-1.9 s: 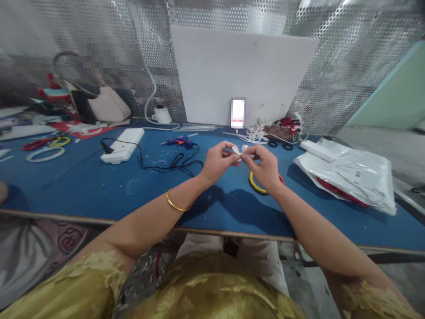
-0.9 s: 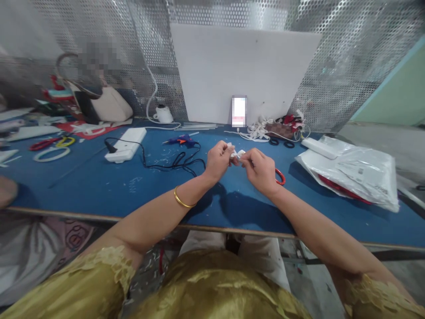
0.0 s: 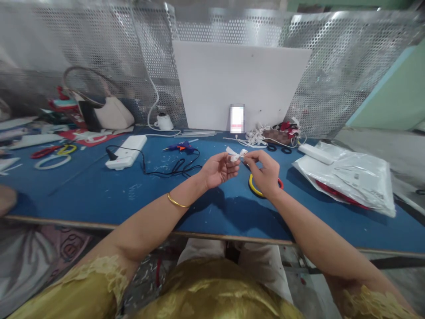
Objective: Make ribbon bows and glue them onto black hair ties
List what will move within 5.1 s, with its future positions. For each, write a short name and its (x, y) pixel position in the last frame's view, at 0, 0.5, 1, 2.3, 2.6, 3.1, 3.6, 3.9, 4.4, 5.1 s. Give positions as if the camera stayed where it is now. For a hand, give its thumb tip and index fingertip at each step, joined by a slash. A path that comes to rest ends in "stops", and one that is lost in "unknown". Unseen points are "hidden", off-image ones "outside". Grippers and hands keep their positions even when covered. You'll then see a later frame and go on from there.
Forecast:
left hand: (232, 155)/(237, 159) (240, 157)/(235, 160) (242, 160)/(238, 166) (240, 157)/(237, 164) (241, 160)/(238, 166) (237, 153)/(238, 163) (239, 161)/(237, 164) (240, 162)/(238, 164) (236, 152)/(237, 160) (241, 162)/(237, 163)
right hand: (249, 158)/(245, 161) (238, 161)/(243, 154) (239, 163)/(241, 164) (240, 161)/(242, 166) (239, 165)/(242, 173) (238, 161)/(240, 168) (237, 162)/(239, 170) (235, 163)/(240, 172) (240, 163)/(241, 171) (241, 164)/(241, 168)

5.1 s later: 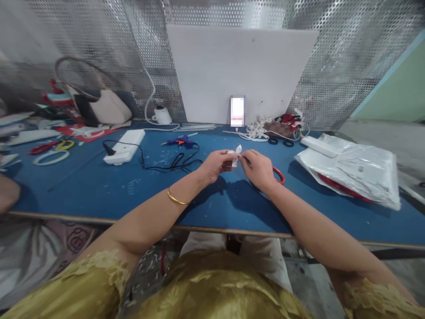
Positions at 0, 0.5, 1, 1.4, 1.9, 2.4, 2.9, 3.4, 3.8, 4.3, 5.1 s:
right hand: (241, 158)/(241, 162) (237, 162)/(240, 171) (243, 155)/(240, 156) (240, 157)/(240, 161) (241, 155)/(242, 157) (242, 154)/(244, 158) (237, 164)/(243, 170) (246, 156)/(249, 161) (244, 158)/(248, 161) (244, 157)/(246, 161) (240, 155)/(241, 152)

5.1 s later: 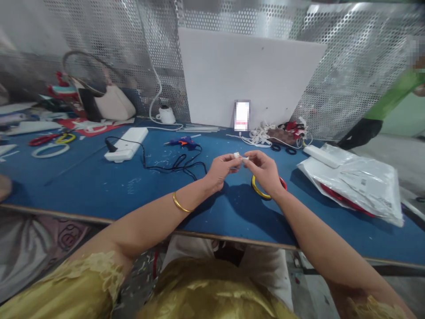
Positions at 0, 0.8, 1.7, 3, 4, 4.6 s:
small white ribbon bow: (240, 157) (236, 165) (236, 165) (235, 167) (238, 173) (236, 170)
left hand: (244, 159)/(242, 160) (236, 163)/(235, 165) (237, 162)/(238, 161) (237, 164)/(236, 167) stops
right hand: (245, 161)/(245, 157) (245, 165)/(242, 163) (243, 162)/(243, 165) (239, 166)/(239, 166) stops

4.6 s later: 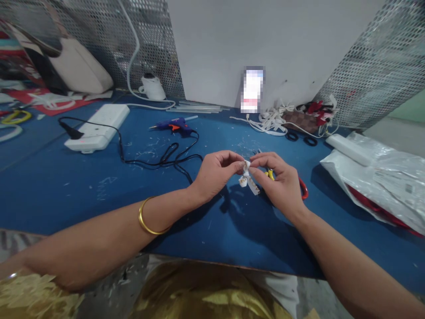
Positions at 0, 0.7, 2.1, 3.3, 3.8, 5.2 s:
small white ribbon bow: (247, 175) (248, 176) (247, 177) (246, 159) stops

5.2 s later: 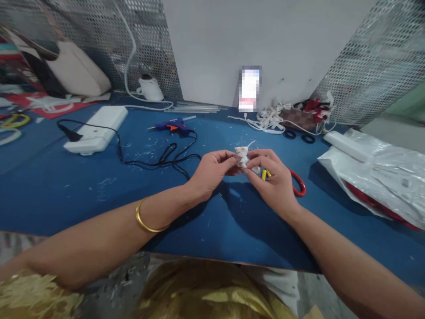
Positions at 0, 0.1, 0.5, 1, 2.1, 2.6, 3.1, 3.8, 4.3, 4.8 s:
left hand: (245, 159)/(243, 163) (246, 160)/(244, 162) (244, 155)/(244, 162) (247, 163)/(248, 168) (249, 165)/(248, 166) (249, 167)/(245, 166) (248, 167)/(246, 167) (248, 162)/(238, 165) (245, 170)/(243, 164) (250, 167)/(248, 164)

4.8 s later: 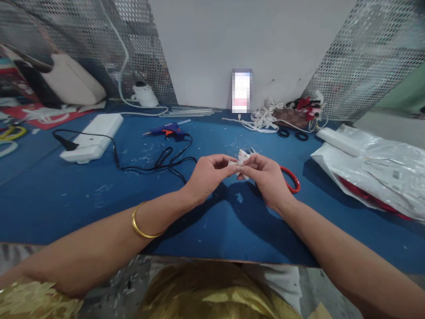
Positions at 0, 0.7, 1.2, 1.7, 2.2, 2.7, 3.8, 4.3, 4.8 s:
small white ribbon bow: (242, 163) (241, 170) (240, 163) (238, 165) (237, 163) (236, 167) (238, 172) (238, 174) (241, 166)
left hand: (243, 167)/(241, 164) (241, 167)/(239, 169) (243, 164)/(239, 167) (242, 165)/(236, 171) (239, 160)/(237, 165) (239, 159)/(238, 164) (247, 174)/(240, 177) (247, 176)/(239, 180) (243, 168)/(242, 169)
right hand: (237, 167)/(241, 167) (243, 166)/(243, 168) (246, 160)/(245, 167) (241, 165)/(241, 169) (246, 160)/(246, 160) (240, 164)/(240, 170) (241, 166)/(243, 170) (238, 167)/(240, 174) (244, 162)/(242, 164)

